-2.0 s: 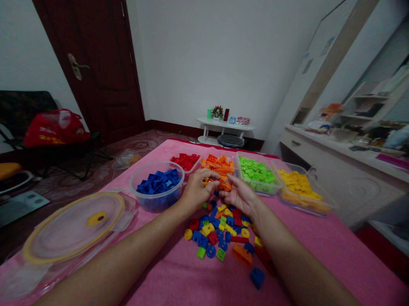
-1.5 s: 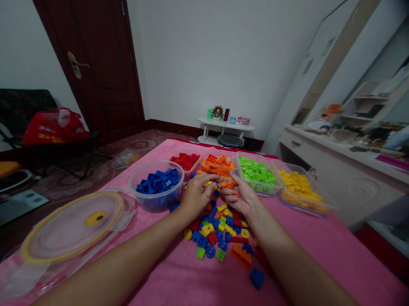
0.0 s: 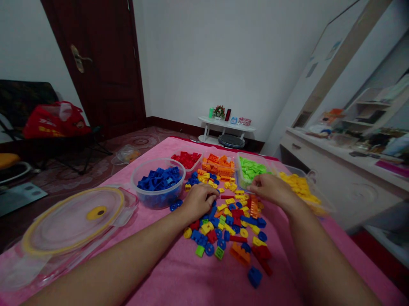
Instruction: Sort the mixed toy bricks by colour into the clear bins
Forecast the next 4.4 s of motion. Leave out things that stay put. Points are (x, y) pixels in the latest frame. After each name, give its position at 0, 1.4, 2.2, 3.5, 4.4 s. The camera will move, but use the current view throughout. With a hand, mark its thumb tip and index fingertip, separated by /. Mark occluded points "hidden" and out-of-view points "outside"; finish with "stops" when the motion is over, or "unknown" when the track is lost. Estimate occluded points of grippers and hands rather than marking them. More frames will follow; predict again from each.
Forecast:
large orange brick: (254, 207) (280, 172) (222, 161) hidden hidden
right hand: (248, 188)/(255, 193) (276, 167)/(275, 165) (222, 162)/(220, 155) (231, 199)/(223, 197) (238, 223)/(233, 208)

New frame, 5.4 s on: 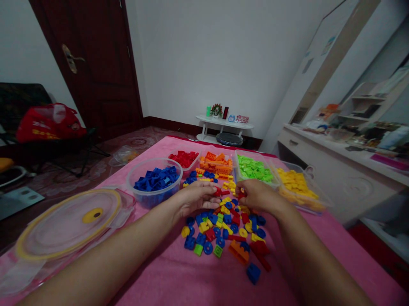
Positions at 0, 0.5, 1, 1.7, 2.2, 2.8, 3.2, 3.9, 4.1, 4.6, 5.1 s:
handful of red bricks: (217, 193) (204, 180) hidden hidden hidden hidden hidden hidden hidden hidden hidden
left hand: (218, 190)/(220, 187) (208, 174)/(213, 173) unknown
right hand: (243, 201)/(237, 196) (230, 172)/(228, 162) (233, 190)/(229, 185) (241, 207)/(238, 208) unknown

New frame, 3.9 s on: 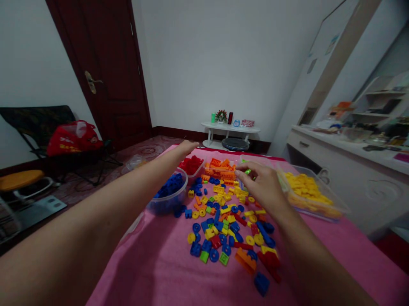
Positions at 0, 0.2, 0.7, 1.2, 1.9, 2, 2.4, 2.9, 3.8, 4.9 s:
large handful of red bricks: hidden hidden hidden hidden hidden hidden hidden (220, 205) (220, 191) hidden
left hand: (202, 144)/(201, 145) (217, 159)/(219, 156) (224, 211)/(226, 211) (260, 245)/(265, 243) (224, 211)/(230, 209) (220, 221)/(225, 220) (215, 242)/(224, 232) (215, 211)/(217, 209) (231, 192)/(232, 194) (227, 214)/(233, 210)
right hand: (239, 172)/(236, 171) (240, 183)/(238, 183) (247, 225)/(247, 221) (251, 196)/(254, 196) (249, 202)/(234, 193) (249, 210)/(234, 206) (247, 237)/(236, 228) (238, 237)/(231, 230) (250, 239)/(254, 245) (250, 208)/(247, 206)

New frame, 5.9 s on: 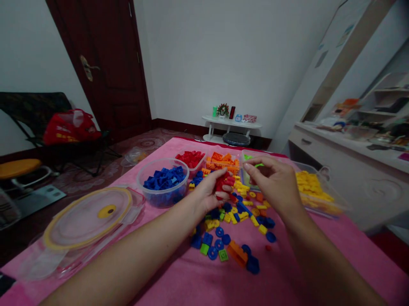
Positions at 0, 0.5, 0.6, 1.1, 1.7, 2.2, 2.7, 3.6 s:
large handful of red bricks: (205, 167) (190, 151) (190, 157) hidden hidden hidden hidden hidden
handful of yellow bricks: hidden hidden hidden hidden hidden (227, 181) (229, 178) (233, 174)
right hand: (245, 166)/(243, 167) (252, 162)/(251, 166) (251, 163)/(249, 167) (232, 193)/(228, 177) (232, 193)/(227, 188) (233, 173)/(230, 176) (227, 200)/(223, 193) (239, 175)/(238, 174)

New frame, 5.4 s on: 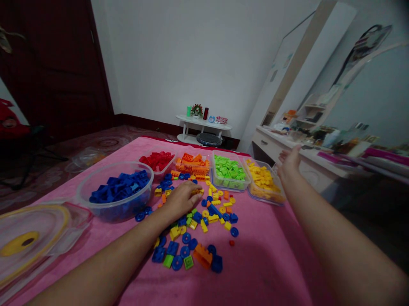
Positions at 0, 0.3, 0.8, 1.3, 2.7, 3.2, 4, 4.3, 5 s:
handful of yellow bricks: hidden hidden hidden hidden (211, 186) (281, 165) (264, 176) hidden hidden
left hand: (200, 195)/(203, 193) (197, 196)/(202, 190) (195, 199)/(202, 193) (197, 201)/(203, 197) (208, 183)/(213, 179) (194, 176)/(200, 173) (199, 182)/(204, 182) (199, 182)/(206, 182) (190, 178)/(196, 176)

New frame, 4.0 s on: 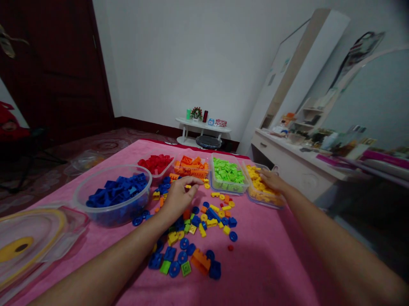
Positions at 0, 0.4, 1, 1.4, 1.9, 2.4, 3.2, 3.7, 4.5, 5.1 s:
left hand: (197, 185)/(203, 185) (198, 185)/(204, 185) (189, 181)/(195, 179) (189, 191)/(196, 187) (189, 187)/(194, 178) (184, 183)/(187, 185) (189, 195)/(194, 194) (201, 191)/(204, 194) (153, 137)/(160, 142) (153, 140)/(159, 143)
right hand: (259, 175)/(254, 172) (256, 180)/(250, 173) (245, 156)/(244, 152) (207, 186)/(200, 183) (206, 185)/(202, 180) (198, 184)/(193, 181) (201, 191)/(197, 190) (185, 165)/(183, 164) (192, 179)/(196, 180) (170, 187)/(169, 183)

